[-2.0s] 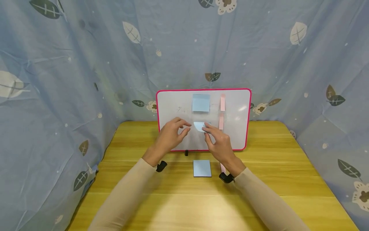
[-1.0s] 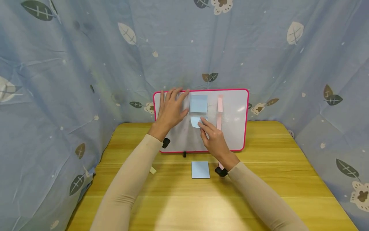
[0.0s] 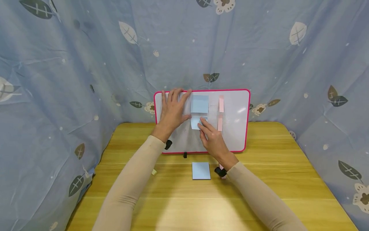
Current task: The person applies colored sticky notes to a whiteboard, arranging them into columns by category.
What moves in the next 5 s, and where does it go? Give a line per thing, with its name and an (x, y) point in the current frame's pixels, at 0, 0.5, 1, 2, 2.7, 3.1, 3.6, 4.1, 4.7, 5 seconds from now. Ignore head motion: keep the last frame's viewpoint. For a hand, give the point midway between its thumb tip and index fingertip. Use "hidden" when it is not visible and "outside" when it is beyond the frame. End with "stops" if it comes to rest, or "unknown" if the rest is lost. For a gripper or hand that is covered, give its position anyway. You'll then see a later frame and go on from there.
left hand: (189, 103) (190, 103) (190, 103) (190, 103) (191, 111) (192, 121) (192, 136) (192, 151) (192, 166) (193, 170)
right hand: (197, 128) (196, 130) (190, 132) (202, 131) (204, 135) (206, 139) (206, 144) (202, 155) (200, 165) (199, 169)

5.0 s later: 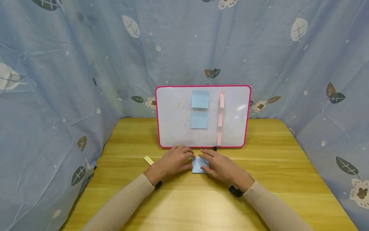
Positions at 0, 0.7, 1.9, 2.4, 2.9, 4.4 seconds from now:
blue square sticky note: (199, 165) (198, 165) (198, 164) (198, 163) (199, 161) (214, 149)
right hand: (199, 163) (197, 168) (199, 167) (199, 167) (200, 161) (217, 147)

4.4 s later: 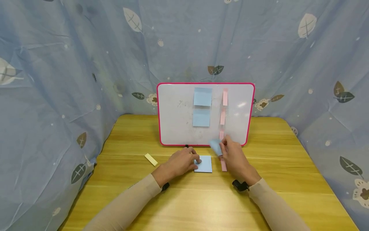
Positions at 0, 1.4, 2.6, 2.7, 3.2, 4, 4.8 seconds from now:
blue square sticky note: (216, 147) (204, 134) (200, 133) stops
left hand: (197, 167) (191, 154) (192, 141) (192, 141) (193, 143) (192, 147) (192, 146)
right hand: (219, 145) (205, 141) (201, 139) (200, 139) (200, 140) (194, 146) (197, 146)

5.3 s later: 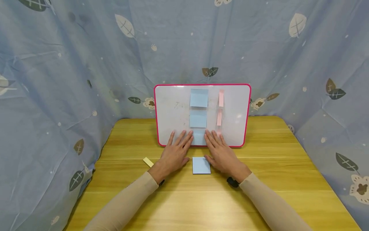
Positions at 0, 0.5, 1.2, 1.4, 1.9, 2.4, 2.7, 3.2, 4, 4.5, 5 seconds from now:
narrow yellow sticky note pad: (148, 162) (148, 162) (148, 162) (148, 162) (148, 162) (149, 164) (156, 163) (172, 162) (185, 164) stops
right hand: (203, 146) (204, 146) (203, 147) (203, 149) (200, 152) (196, 155) (192, 157) (187, 162) (184, 168) (183, 169) (183, 166)

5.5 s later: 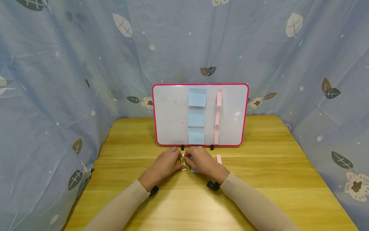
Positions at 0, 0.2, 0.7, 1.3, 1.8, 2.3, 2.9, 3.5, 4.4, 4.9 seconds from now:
narrow yellow sticky note: (183, 160) (183, 157) (184, 150) (184, 137) (183, 114) (178, 104) (173, 99) stops
left hand: (181, 163) (181, 162) (182, 160) (182, 158) (175, 126) (167, 91) (166, 89) (167, 89) (170, 87) (170, 92)
right hand: (182, 159) (184, 156) (186, 147) (185, 135) (184, 118) (177, 111) (172, 107) (171, 104) (170, 107) (172, 116)

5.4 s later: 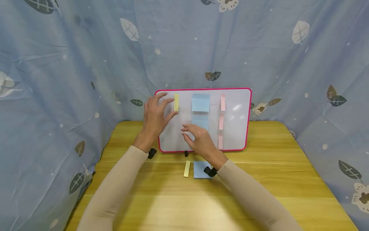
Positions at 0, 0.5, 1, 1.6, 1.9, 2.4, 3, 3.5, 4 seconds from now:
left hand: (173, 106) (175, 124) (178, 140) (181, 160) (183, 166) (184, 168) stops
right hand: (180, 133) (185, 147) (187, 159) (184, 172) (183, 174) (184, 174) (186, 171) (185, 169) (182, 168)

